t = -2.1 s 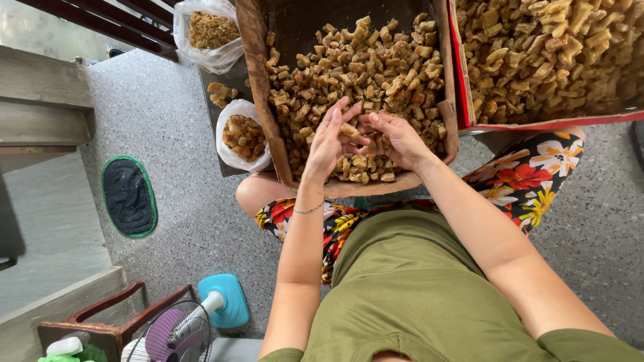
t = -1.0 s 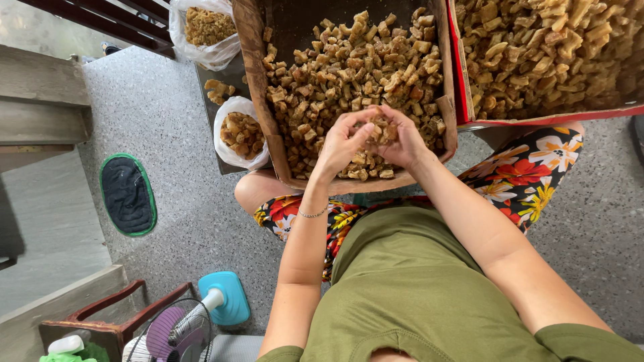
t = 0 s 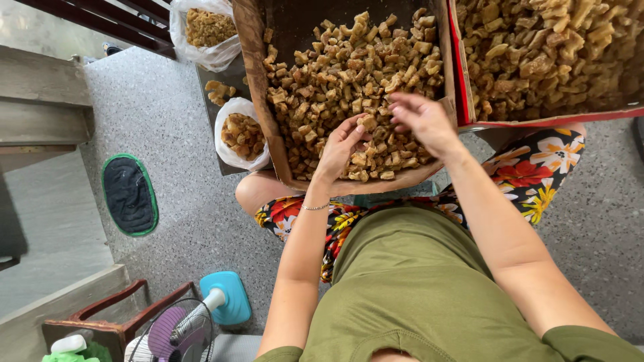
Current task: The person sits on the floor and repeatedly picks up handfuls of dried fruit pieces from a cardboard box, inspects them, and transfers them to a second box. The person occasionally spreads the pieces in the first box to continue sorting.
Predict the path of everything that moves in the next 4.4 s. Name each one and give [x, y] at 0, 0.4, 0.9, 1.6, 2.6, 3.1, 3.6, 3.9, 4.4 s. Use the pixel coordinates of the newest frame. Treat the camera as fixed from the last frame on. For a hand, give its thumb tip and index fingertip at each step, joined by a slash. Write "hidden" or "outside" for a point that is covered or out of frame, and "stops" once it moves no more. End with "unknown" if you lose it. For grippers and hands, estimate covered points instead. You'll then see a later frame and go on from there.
handful of dried fruit pieces: [367, 122] [370, 122] [425, 134] [408, 129] [378, 125] [362, 131] [360, 136] [374, 135] [373, 135]
left hand: [362, 127]/[366, 115] [368, 128]/[362, 115] [396, 94]/[400, 67] [348, 116]/[350, 94] [338, 116]/[347, 114] [346, 116]/[357, 115] [341, 117]/[358, 120] [363, 125]/[371, 117] [361, 125]/[361, 109]
right hand: [398, 110]/[392, 96] [377, 122]/[376, 121] [427, 109]/[424, 122] [413, 112]/[403, 114] [382, 109]/[370, 105] [370, 114]/[361, 113] [367, 120]/[359, 117] [387, 104]/[368, 109] [385, 104]/[361, 112]

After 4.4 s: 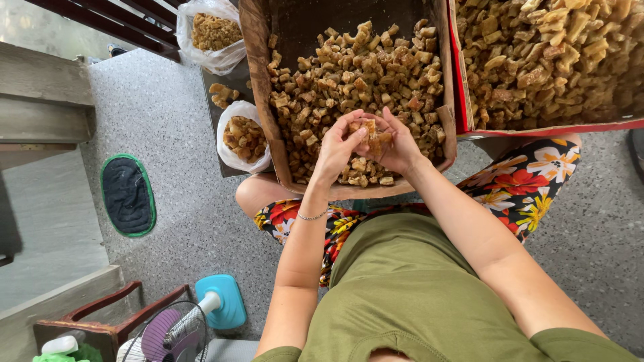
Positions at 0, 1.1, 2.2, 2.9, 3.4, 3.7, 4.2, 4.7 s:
handful of dried fruit pieces: [375, 139] [376, 142] [422, 115] [397, 124] [375, 131] [377, 135] [455, 95] hidden
left hand: [363, 129]/[363, 113] [351, 127]/[361, 114] [361, 142]/[359, 120] [351, 131]/[355, 115] [369, 127]/[367, 108] [366, 123]/[369, 105] [356, 150]/[346, 124] [374, 178]/[362, 150]
right hand: [388, 109]/[363, 116] [386, 110]/[366, 119] [442, 88]/[419, 98] [418, 96]/[392, 101] [390, 102]/[359, 114] [395, 104]/[360, 111] [474, 65]/[457, 72] [537, 21]/[539, 15]

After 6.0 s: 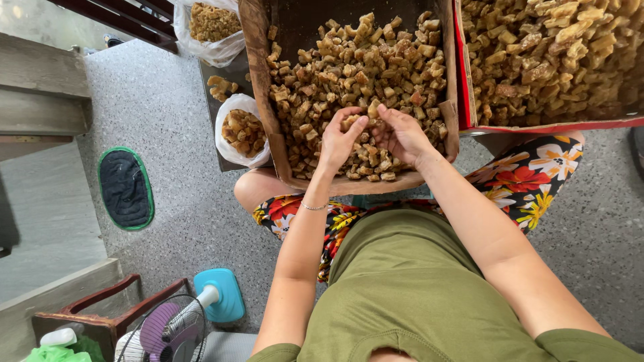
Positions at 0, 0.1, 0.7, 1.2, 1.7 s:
handful of dried fruit pieces: [368, 118] [367, 123] [376, 122] [374, 128] [386, 125]
left hand: [364, 119]/[359, 112] [367, 121]/[361, 115] [369, 125]/[370, 119] [364, 124]/[366, 124] [370, 128]/[375, 118]

